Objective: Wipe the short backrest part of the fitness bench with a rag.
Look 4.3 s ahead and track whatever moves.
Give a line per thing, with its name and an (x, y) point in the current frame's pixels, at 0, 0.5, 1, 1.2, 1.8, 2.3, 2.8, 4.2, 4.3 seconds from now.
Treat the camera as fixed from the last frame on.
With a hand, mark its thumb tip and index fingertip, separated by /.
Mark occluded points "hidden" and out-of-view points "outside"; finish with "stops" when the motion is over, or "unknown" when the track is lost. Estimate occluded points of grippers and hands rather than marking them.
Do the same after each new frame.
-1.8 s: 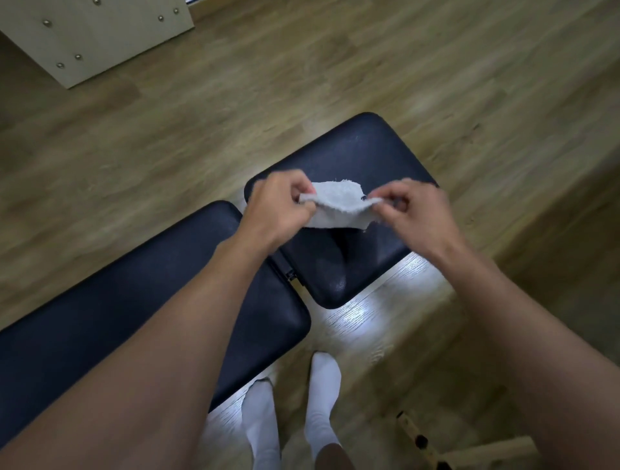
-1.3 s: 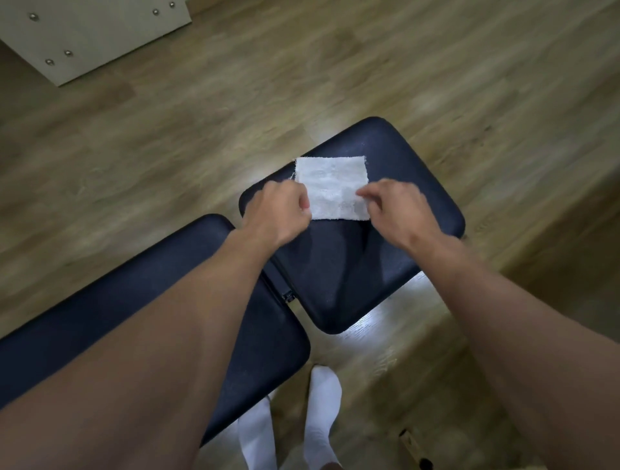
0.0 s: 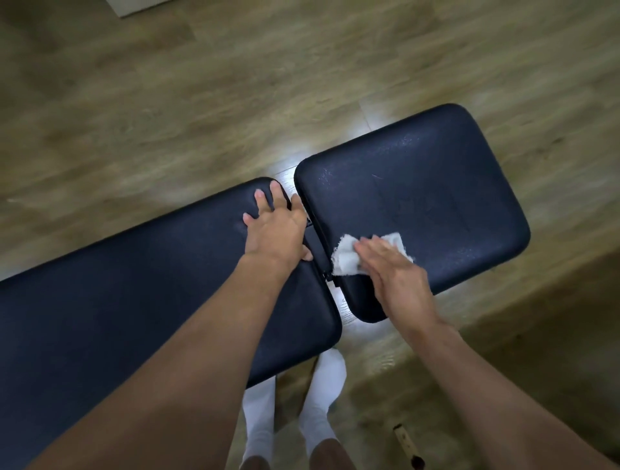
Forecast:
white rag: (368, 254) (373, 282) (341, 157) (398, 262) (404, 210) (396, 130) (422, 174) (448, 120) (435, 96)
left hand: (306, 255)/(291, 194) (318, 272)/(303, 186) (312, 264)/(312, 188) (333, 233)/(323, 164) (334, 240)/(326, 184) (330, 241)/(322, 182) (331, 243)/(319, 181) (334, 239)/(319, 170) (334, 239)/(319, 168)
right hand: (373, 268)/(357, 248) (387, 300)/(362, 278) (356, 169)/(335, 157) (414, 280)/(396, 256) (417, 228)/(404, 200) (414, 153)/(391, 132) (434, 188)/(417, 158) (466, 146)/(448, 115) (456, 119)/(437, 100)

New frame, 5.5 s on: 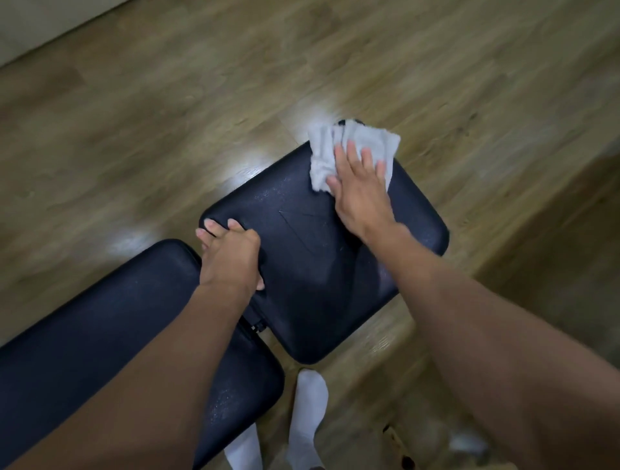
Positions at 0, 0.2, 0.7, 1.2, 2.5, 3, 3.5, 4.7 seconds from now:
white rag: (351, 153) (362, 165) (344, 141) (381, 264) (348, 286) (306, 218) (271, 169) (275, 234)
left hand: (257, 287)/(226, 217) (257, 286)/(226, 217) (258, 289)/(228, 219) (259, 285)/(226, 216) (259, 288)/(231, 222) (260, 283)/(226, 214) (258, 285)/(225, 214) (221, 276)/(217, 230)
right hand: (334, 175)/(343, 145) (361, 188)/(361, 159) (340, 161)/(338, 136) (387, 295)/(376, 266) (361, 320)/(346, 292) (317, 247)/(308, 220) (274, 190)/(264, 163) (284, 259)/(268, 229)

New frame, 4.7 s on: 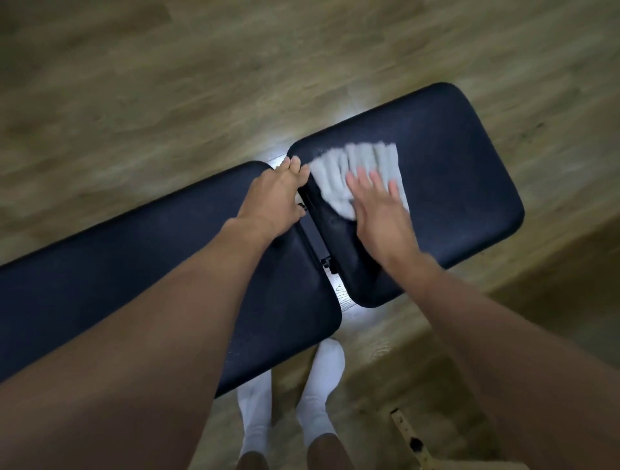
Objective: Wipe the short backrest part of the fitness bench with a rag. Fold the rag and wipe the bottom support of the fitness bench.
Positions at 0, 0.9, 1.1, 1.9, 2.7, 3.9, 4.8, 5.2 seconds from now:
white rag: (359, 176) (442, 232) (470, 213) (431, 112) (319, 214) outside (78, 450) (105, 414)
left hand: (298, 208)/(304, 162) (439, 262)/(444, 223) (458, 226)/(472, 193) (395, 130)/(407, 112) (301, 235)/(311, 209) outside (44, 442)/(48, 450) (75, 419)/(74, 404)
right hand: (363, 202)/(353, 171) (457, 276)/(438, 246) (480, 243)/(466, 219) (409, 138)/(413, 99) (325, 228)/(304, 220) outside (83, 436)/(80, 435) (103, 405)/(94, 389)

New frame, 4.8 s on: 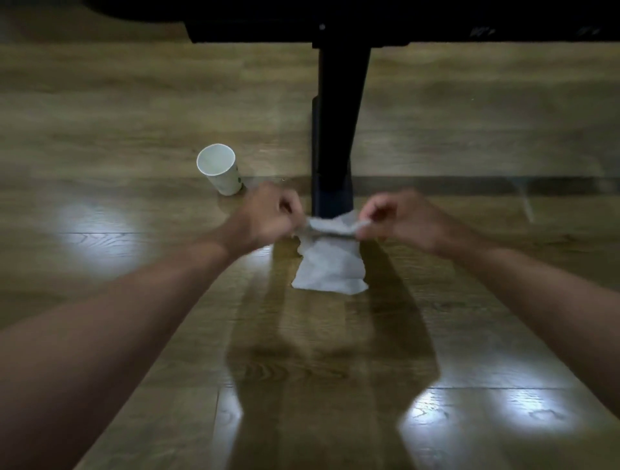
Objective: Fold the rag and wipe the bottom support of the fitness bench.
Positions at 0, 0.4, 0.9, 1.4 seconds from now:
white rag: (330, 253) (331, 258) (331, 230) (332, 243)
left hand: (295, 217)/(301, 226) (302, 239)/(304, 224) (314, 213)/(307, 202) (316, 234)/(316, 225)
right hand: (357, 230)/(357, 225) (348, 236)/(344, 212) (350, 197)/(356, 189) (349, 230)/(342, 217)

